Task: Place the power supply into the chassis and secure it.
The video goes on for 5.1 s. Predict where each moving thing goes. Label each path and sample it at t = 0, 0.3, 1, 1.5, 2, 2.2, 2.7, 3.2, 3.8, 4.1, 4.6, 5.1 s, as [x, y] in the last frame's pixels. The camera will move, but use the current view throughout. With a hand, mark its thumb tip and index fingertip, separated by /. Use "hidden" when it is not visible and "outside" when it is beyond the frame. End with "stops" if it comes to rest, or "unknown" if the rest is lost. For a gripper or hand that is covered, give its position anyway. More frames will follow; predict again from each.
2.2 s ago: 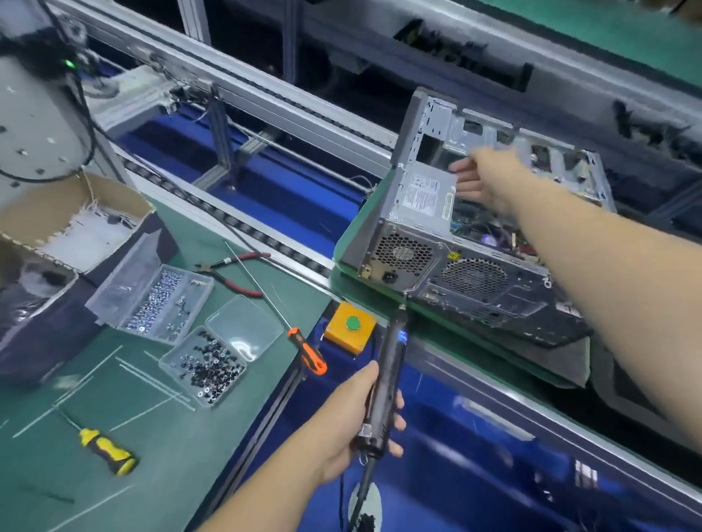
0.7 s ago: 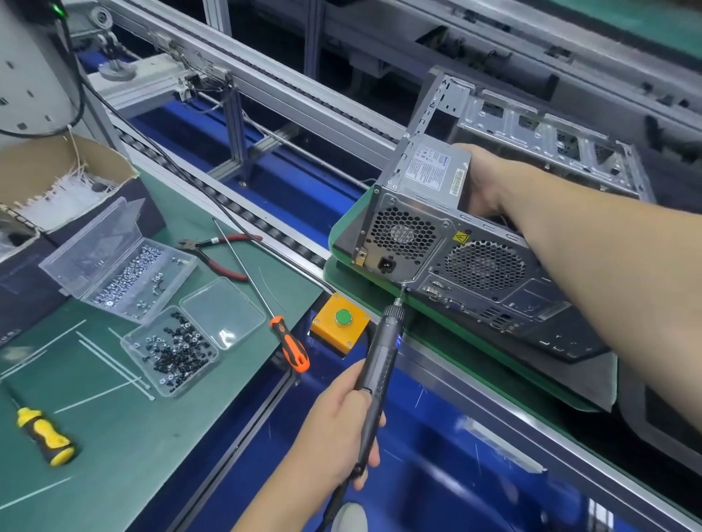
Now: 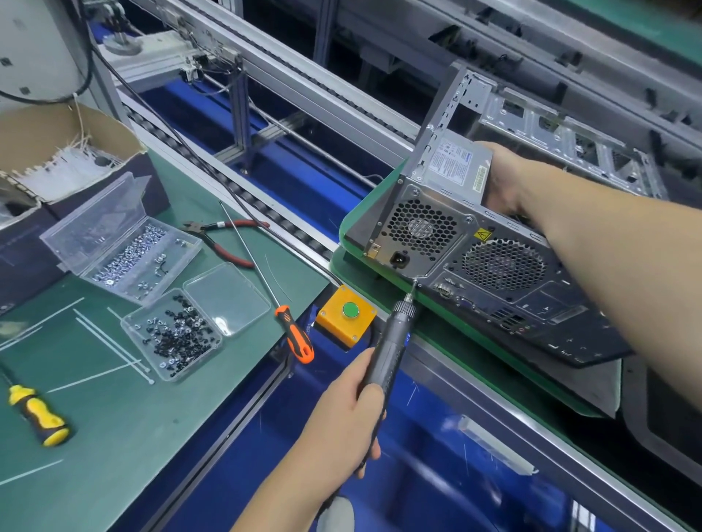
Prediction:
black electric screwdriver: [381, 373] [387, 378] [415, 398] [613, 306] outside outside [694, 367] outside outside outside outside outside
small silver screw: hidden hidden hidden hidden hidden hidden [606, 300] [670, 230] outside outside outside outside
left hand: [375, 388]/[398, 346] [375, 397]/[397, 355] [400, 419]/[430, 362] [606, 314]/[636, 280] outside outside/[700, 355] [597, 326]/[585, 316] [638, 310]/[633, 309] outside outside outside outside
right hand: [448, 156]/[432, 173] [447, 155]/[432, 172] [488, 136]/[469, 165] [680, 162]/[649, 179] outside outside [693, 373]/[671, 332] outside outside outside outside outside

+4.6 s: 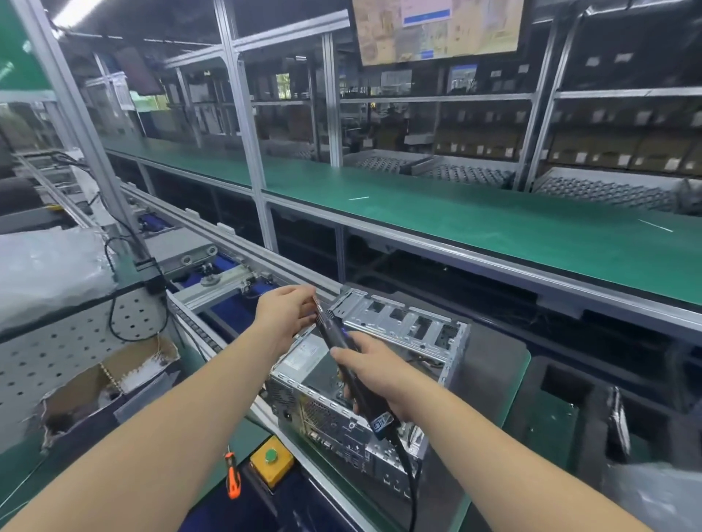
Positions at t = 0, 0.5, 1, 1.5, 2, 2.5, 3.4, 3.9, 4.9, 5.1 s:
black electric screwdriver: [353, 371] [349, 373] [352, 379] [352, 373] [347, 374] [340, 389] [205, 476] [216, 474] [224, 478] [223, 476]
small silver screw: [315, 297] [313, 299] [314, 307] [316, 309] [317, 305] [310, 315] [267, 412] [276, 413] [282, 417] [282, 417]
left hand: [315, 291]/[315, 293] [309, 295]/[311, 294] [313, 303]/[315, 301] [315, 304]/[316, 302] [319, 299]/[316, 295] [312, 309]/[315, 313] [266, 408]/[263, 411] [273, 409]/[274, 412] [276, 418]/[278, 422] [277, 416]/[279, 421]
right hand: [331, 351]/[330, 348] [326, 351]/[326, 347] [328, 356]/[329, 354] [332, 354]/[333, 350] [327, 351]/[328, 349] [314, 368]/[320, 362] [176, 481]/[223, 435] [195, 478]/[242, 425] [202, 479]/[251, 432] [201, 477]/[253, 431]

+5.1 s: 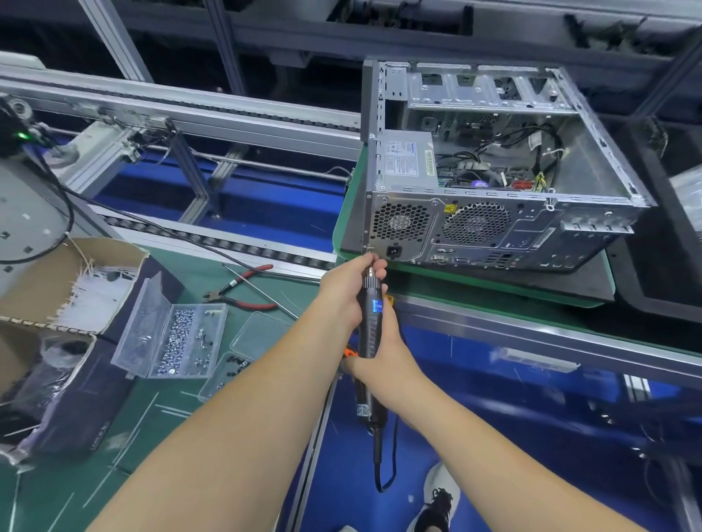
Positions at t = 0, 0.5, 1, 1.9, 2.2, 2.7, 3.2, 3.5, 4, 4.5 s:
black electric screwdriver: [370, 344] [370, 343] [371, 343] [372, 343] [373, 339] [375, 329] [375, 331] [376, 344] [390, 329] [370, 322]
small silver screw: [372, 260] [371, 259] [370, 253] [369, 252] [369, 250] [363, 243] [363, 240] hidden hidden hidden
left hand: [377, 258]/[383, 261] [375, 258]/[381, 263] [374, 258]/[379, 262] [366, 266]/[385, 278] [355, 263]/[382, 280] [353, 257]/[378, 272] [362, 269]/[378, 274] [359, 266]/[370, 269] [349, 249]/[353, 248] [319, 252]/[327, 252]
right hand: [339, 360]/[371, 282] [343, 356]/[364, 287] [342, 358]/[367, 286] [346, 351]/[387, 278] [352, 349]/[387, 275] [352, 340]/[373, 271] [352, 349]/[366, 303] [355, 363]/[366, 303] [375, 336]/[374, 309] [354, 327]/[360, 311]

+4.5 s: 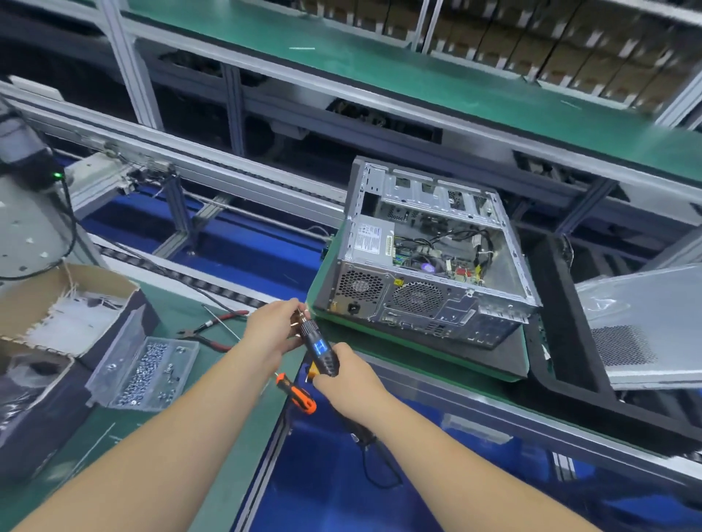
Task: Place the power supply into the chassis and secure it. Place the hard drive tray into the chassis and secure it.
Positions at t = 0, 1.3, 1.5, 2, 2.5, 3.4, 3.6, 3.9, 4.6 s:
black electric screwdriver: [332, 373] [163, 517] hidden hidden hidden hidden hidden hidden hidden
hard drive with green circuit board: hidden hidden hidden [660, 234] [598, 231] [628, 169] [597, 155] [545, 157] [513, 189]
left hand: [297, 308]/[304, 309] [162, 365]/[173, 374] [330, 275]/[338, 283] [593, 253]/[598, 260] [585, 228]/[590, 232] [570, 166]/[565, 176] [545, 155]/[547, 165] [502, 165]/[505, 176] [474, 180]/[470, 194]
right hand: [317, 376]/[324, 363] [178, 391]/[184, 386] [344, 276]/[344, 281] [604, 282]/[598, 288] [575, 249]/[581, 254] [643, 176]/[633, 177] [602, 175]/[595, 170] [556, 175]/[540, 171] [502, 209]/[491, 211]

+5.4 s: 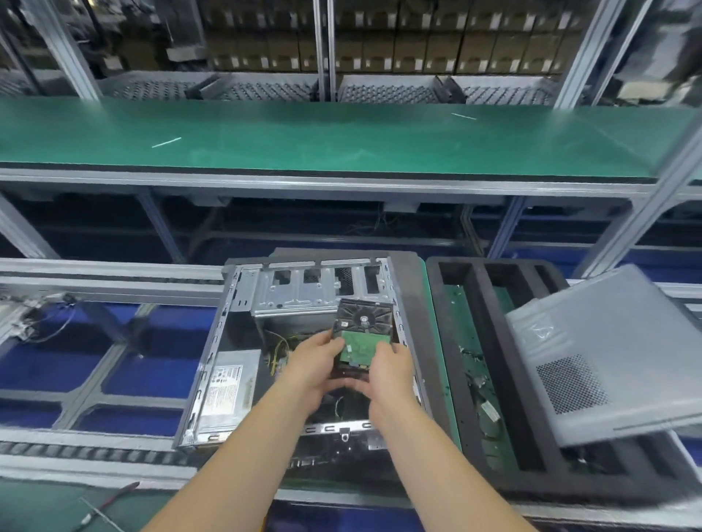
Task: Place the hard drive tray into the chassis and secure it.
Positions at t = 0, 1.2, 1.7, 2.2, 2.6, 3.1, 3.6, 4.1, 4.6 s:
hard drive with green circuit board: [363, 335] [365, 336] [365, 325] [353, 302] [353, 299] [354, 294] [354, 290] stops
left hand: [341, 342]/[352, 337] [351, 340]/[345, 331] [349, 324]/[345, 323] [337, 328]/[342, 328] [341, 329]/[346, 329] [340, 323]/[348, 328] [341, 292]/[351, 315] [341, 296]/[343, 317] [343, 295]/[352, 312]
right hand: [378, 349]/[369, 340] [372, 360]/[361, 360] [370, 342]/[360, 345] [361, 333]/[348, 330] [368, 330]/[352, 333] [362, 326]/[360, 331] [363, 332]/[361, 329] [358, 335]/[363, 331] [359, 336]/[362, 332]

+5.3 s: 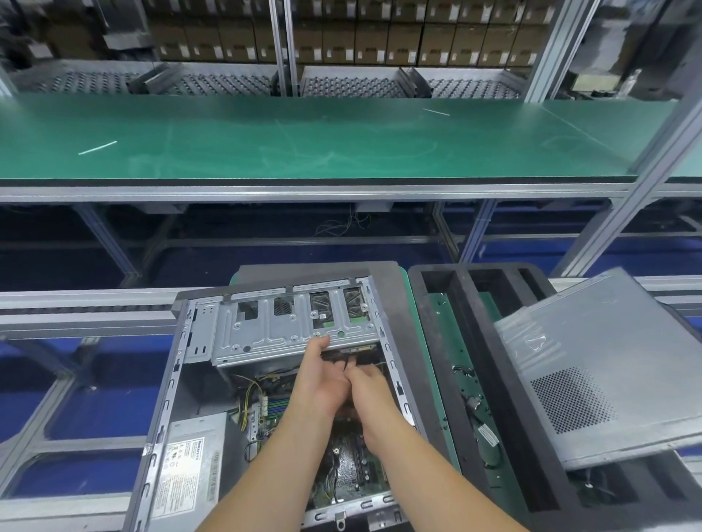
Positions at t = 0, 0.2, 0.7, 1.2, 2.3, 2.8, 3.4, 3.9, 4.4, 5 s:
left hand: [338, 339]/[349, 341] [338, 337]/[351, 342] [330, 332]/[341, 344] [327, 357]/[331, 357] [339, 355]/[338, 352] [330, 336]/[334, 340] [333, 344]/[335, 342] [332, 341]/[341, 344] [332, 350]/[326, 353] [331, 359]/[330, 356]
right hand: [349, 367]/[344, 370] [349, 367]/[343, 370] [349, 365]/[364, 352] [354, 365]/[354, 359] [351, 364]/[344, 356] [351, 364]/[348, 357] [349, 343]/[342, 345] [336, 367]/[343, 354] [339, 334]/[331, 343] [340, 333]/[328, 341]

